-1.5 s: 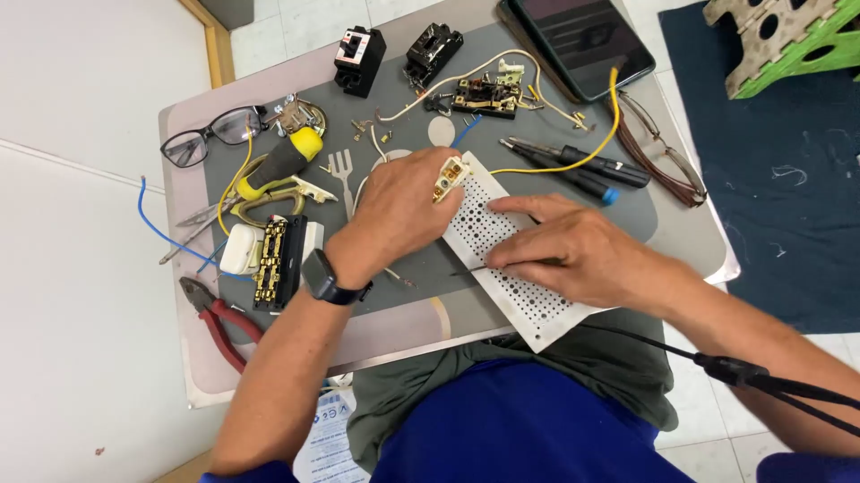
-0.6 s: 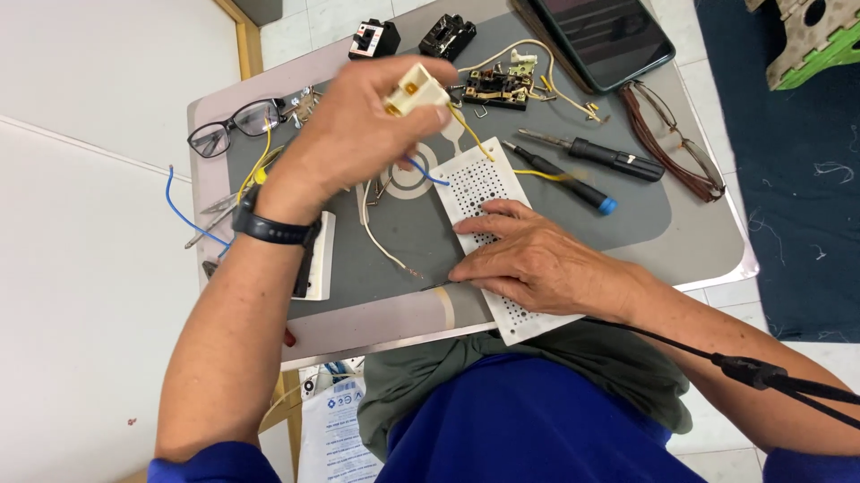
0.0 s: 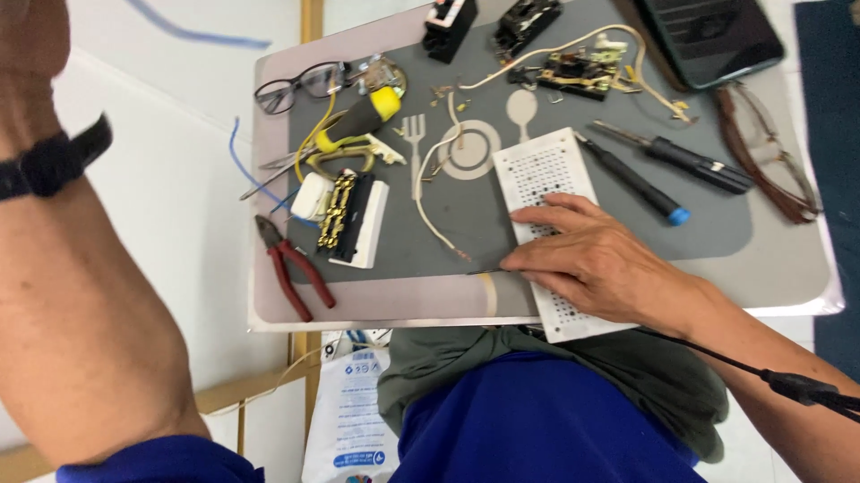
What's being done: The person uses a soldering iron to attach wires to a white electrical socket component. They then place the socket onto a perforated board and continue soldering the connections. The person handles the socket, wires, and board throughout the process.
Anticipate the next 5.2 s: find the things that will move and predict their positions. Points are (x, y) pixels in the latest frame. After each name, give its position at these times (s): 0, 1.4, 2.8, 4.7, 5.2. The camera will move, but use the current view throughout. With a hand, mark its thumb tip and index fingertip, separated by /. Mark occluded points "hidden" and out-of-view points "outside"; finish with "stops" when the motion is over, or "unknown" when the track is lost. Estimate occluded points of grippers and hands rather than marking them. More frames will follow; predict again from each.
white socket with yellow and blue wires: hidden (393, 151) (347, 125) (61, 212) (342, 245)
white perforated board: (564, 235) (561, 238) (513, 241) stops
small thin black screwdriver: (500, 271) (501, 271) (490, 205) hidden hidden
left hand: outside/(244, 53) (386, 165)/(396, 156) (352, 163)/(326, 115) (63, 289)/(85, 291) (349, 260)/(323, 239)
right hand: (526, 277)/(505, 263) (520, 283)/(503, 266) (489, 213)/(468, 178) (776, 189)/(767, 152) unknown

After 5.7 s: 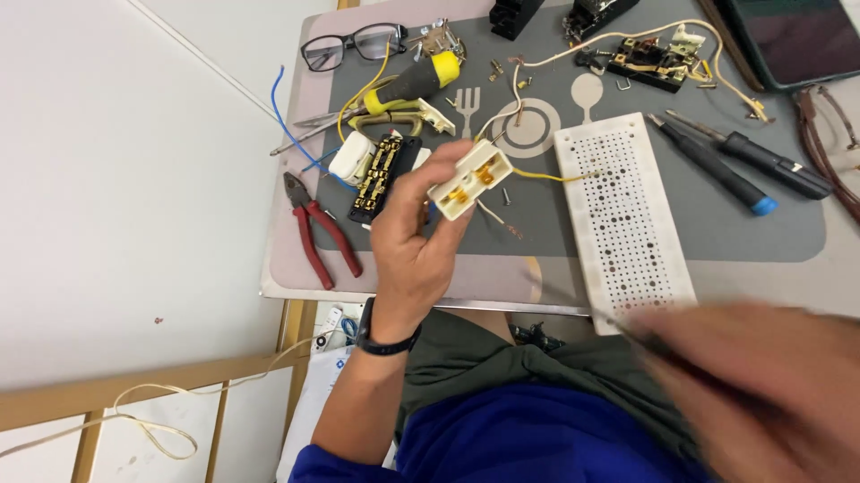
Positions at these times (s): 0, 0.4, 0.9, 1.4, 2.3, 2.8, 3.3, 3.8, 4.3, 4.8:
white socket with yellow and blue wires: (470, 180) (477, 169) (483, 169) (493, 169) (460, 159) (429, 130) (521, 133) (565, 172) (553, 177) (554, 181)
small thin black screwdriver: (645, 342) (520, 224) (497, 214) (501, 207) (558, 204) (560, 177) (516, 225) stops
large black-handled screwdriver: (757, 156) (757, 156) (757, 156) (757, 156) (757, 156) (757, 156) (757, 156) (828, 142) (711, 203) (658, 192)
left hand: (464, 199)/(457, 171) (469, 200)/(468, 153) (478, 194)/(473, 156) (479, 189)/(480, 154) (467, 178)/(450, 146) (448, 141)/(405, 122) (530, 148)/(511, 102) (562, 187)/(572, 147) (550, 197)/(569, 160) (551, 198)/(569, 161)
right hand: (635, 366)/(625, 313) (526, 233)/(528, 217) (510, 229)/(516, 220) (584, 217)/(571, 252) (562, 210)/(564, 191) (561, 190)/(577, 170) outside (821, 160)/(839, 130) (710, 223)/(715, 203) (684, 216)/(656, 201)

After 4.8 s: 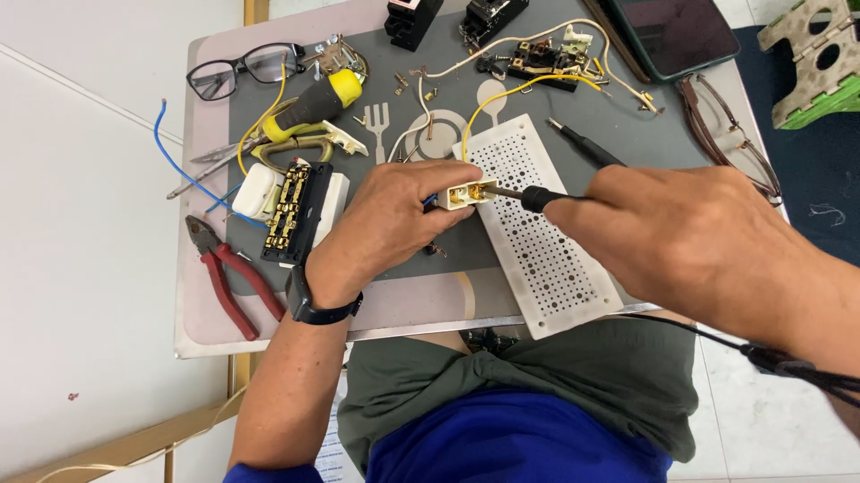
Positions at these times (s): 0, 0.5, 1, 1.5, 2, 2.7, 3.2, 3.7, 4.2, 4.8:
large black-handled screwdriver: (558, 201) (545, 200) (538, 225) (522, 208) (511, 208) (487, 204) (538, 218) (532, 211) (518, 207) (504, 198)
right hand: (587, 221)/(558, 209) (544, 213)/(547, 190) (554, 237)/(558, 224) (531, 217)/(537, 207) (567, 197)/(532, 212) (573, 204)/(532, 224) (543, 231)/(547, 212) (542, 223)/(546, 211) (570, 198)/(529, 210) (548, 196)/(543, 215)

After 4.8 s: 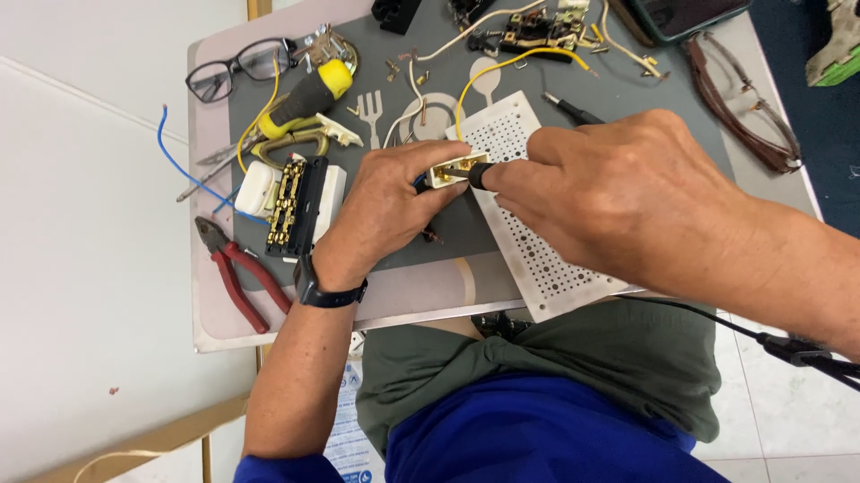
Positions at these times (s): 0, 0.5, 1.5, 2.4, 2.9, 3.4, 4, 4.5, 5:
white socket with yellow and blue wires: (457, 169) (461, 169) (462, 170) (462, 167) (463, 168) (464, 169) (462, 169) (455, 157) outside
large black-handled screwdriver: (489, 176) (535, 177) (523, 184) (533, 173) (548, 178) (520, 168) (543, 170) (556, 144) (612, 140)
left hand: (465, 188)/(472, 147) (467, 185)/(472, 145) (464, 185)/(472, 147) (466, 184)/(473, 146) (468, 184)/(472, 145) (465, 185)/(472, 145) (463, 182)/(470, 147) (456, 171)/(461, 129) outside
right hand: (534, 171)/(530, 191) (550, 192)/(551, 180) (563, 178)/(527, 190) (581, 156)/(546, 178) (599, 167)/(533, 187) (561, 158)/(574, 184) (522, 171)/(516, 160) (563, 162)/(567, 123) (647, 176)/(629, 158)

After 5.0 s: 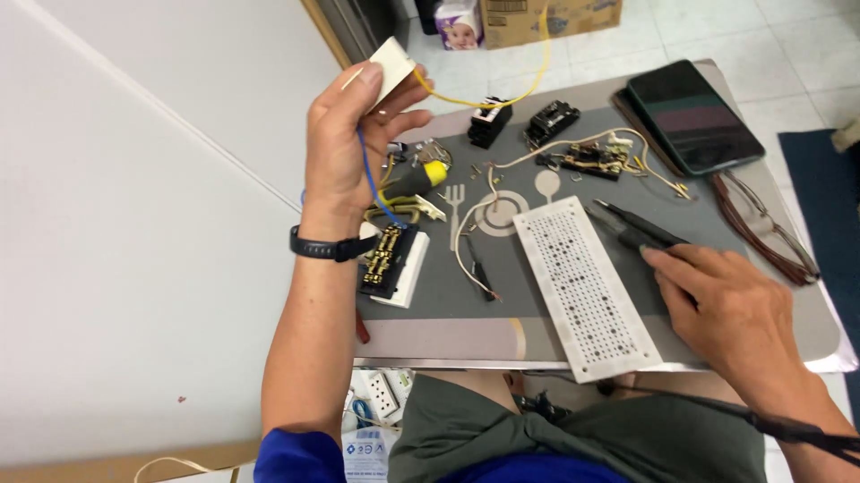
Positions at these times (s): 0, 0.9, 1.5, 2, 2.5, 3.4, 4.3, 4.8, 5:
white socket with yellow and blue wires: (384, 72) (280, 99) hidden hidden (490, 83) (551, 188) (525, 228) (510, 229) (506, 219)
large black-handled screwdriver: (642, 243) (607, 211) (676, 260) stops
left hand: (378, 75)/(400, 70) (271, 82)/(292, 108) unknown
right hand: (665, 268)/(650, 253) (578, 216)/(572, 219) (583, 110)/(607, 153) (688, 61)/(686, 107) (605, 136)/(586, 135) (601, 178)/(601, 198) (551, 286)/(569, 229) (568, 273)/(603, 196) (588, 261)/(634, 187)

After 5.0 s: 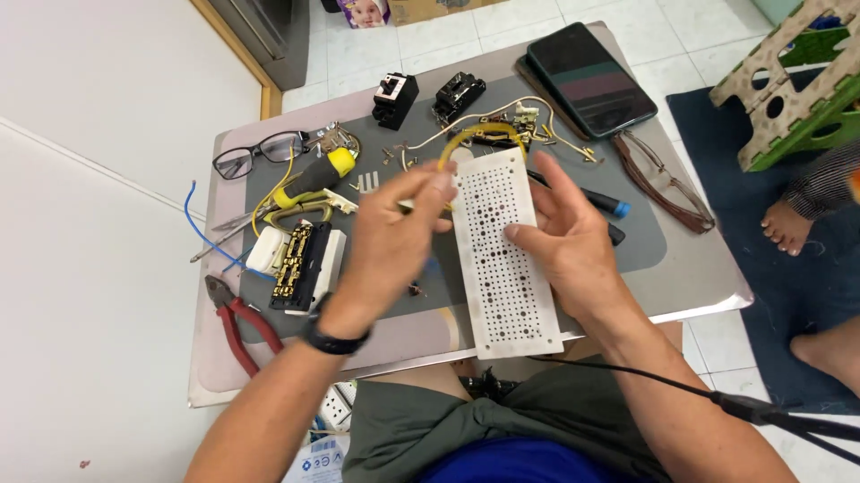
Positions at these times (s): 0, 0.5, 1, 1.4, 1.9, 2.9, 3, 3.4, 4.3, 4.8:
white socket with yellow and blue wires: (414, 205) (380, 213) (388, 201) (411, 222) (448, 193) (525, 132) (528, 120) (544, 156) (500, 166) (486, 185)
white perforated board: (505, 254) (507, 245) (509, 245) (513, 246) (505, 255) (535, 281) (534, 287) (520, 281) (519, 292) (515, 298)
left hand: (441, 178)/(460, 192) (431, 191)/(427, 207) (436, 175)/(430, 196) (450, 197)/(437, 206) (398, 235)/(405, 266) (529, 169)/(562, 126) (538, 153)/(559, 110) (543, 171)/(567, 156) (503, 199)/(542, 154) (515, 195)/(509, 178)
right hand: (509, 238)/(545, 154) (525, 225)/(561, 154) (523, 228)/(552, 156) (523, 228)/(551, 159) (517, 237)/(541, 170) (542, 200)/(528, 196) (538, 201)/(520, 188) (529, 206)/(523, 164) (521, 219)/(534, 153) (516, 235)/(536, 156)

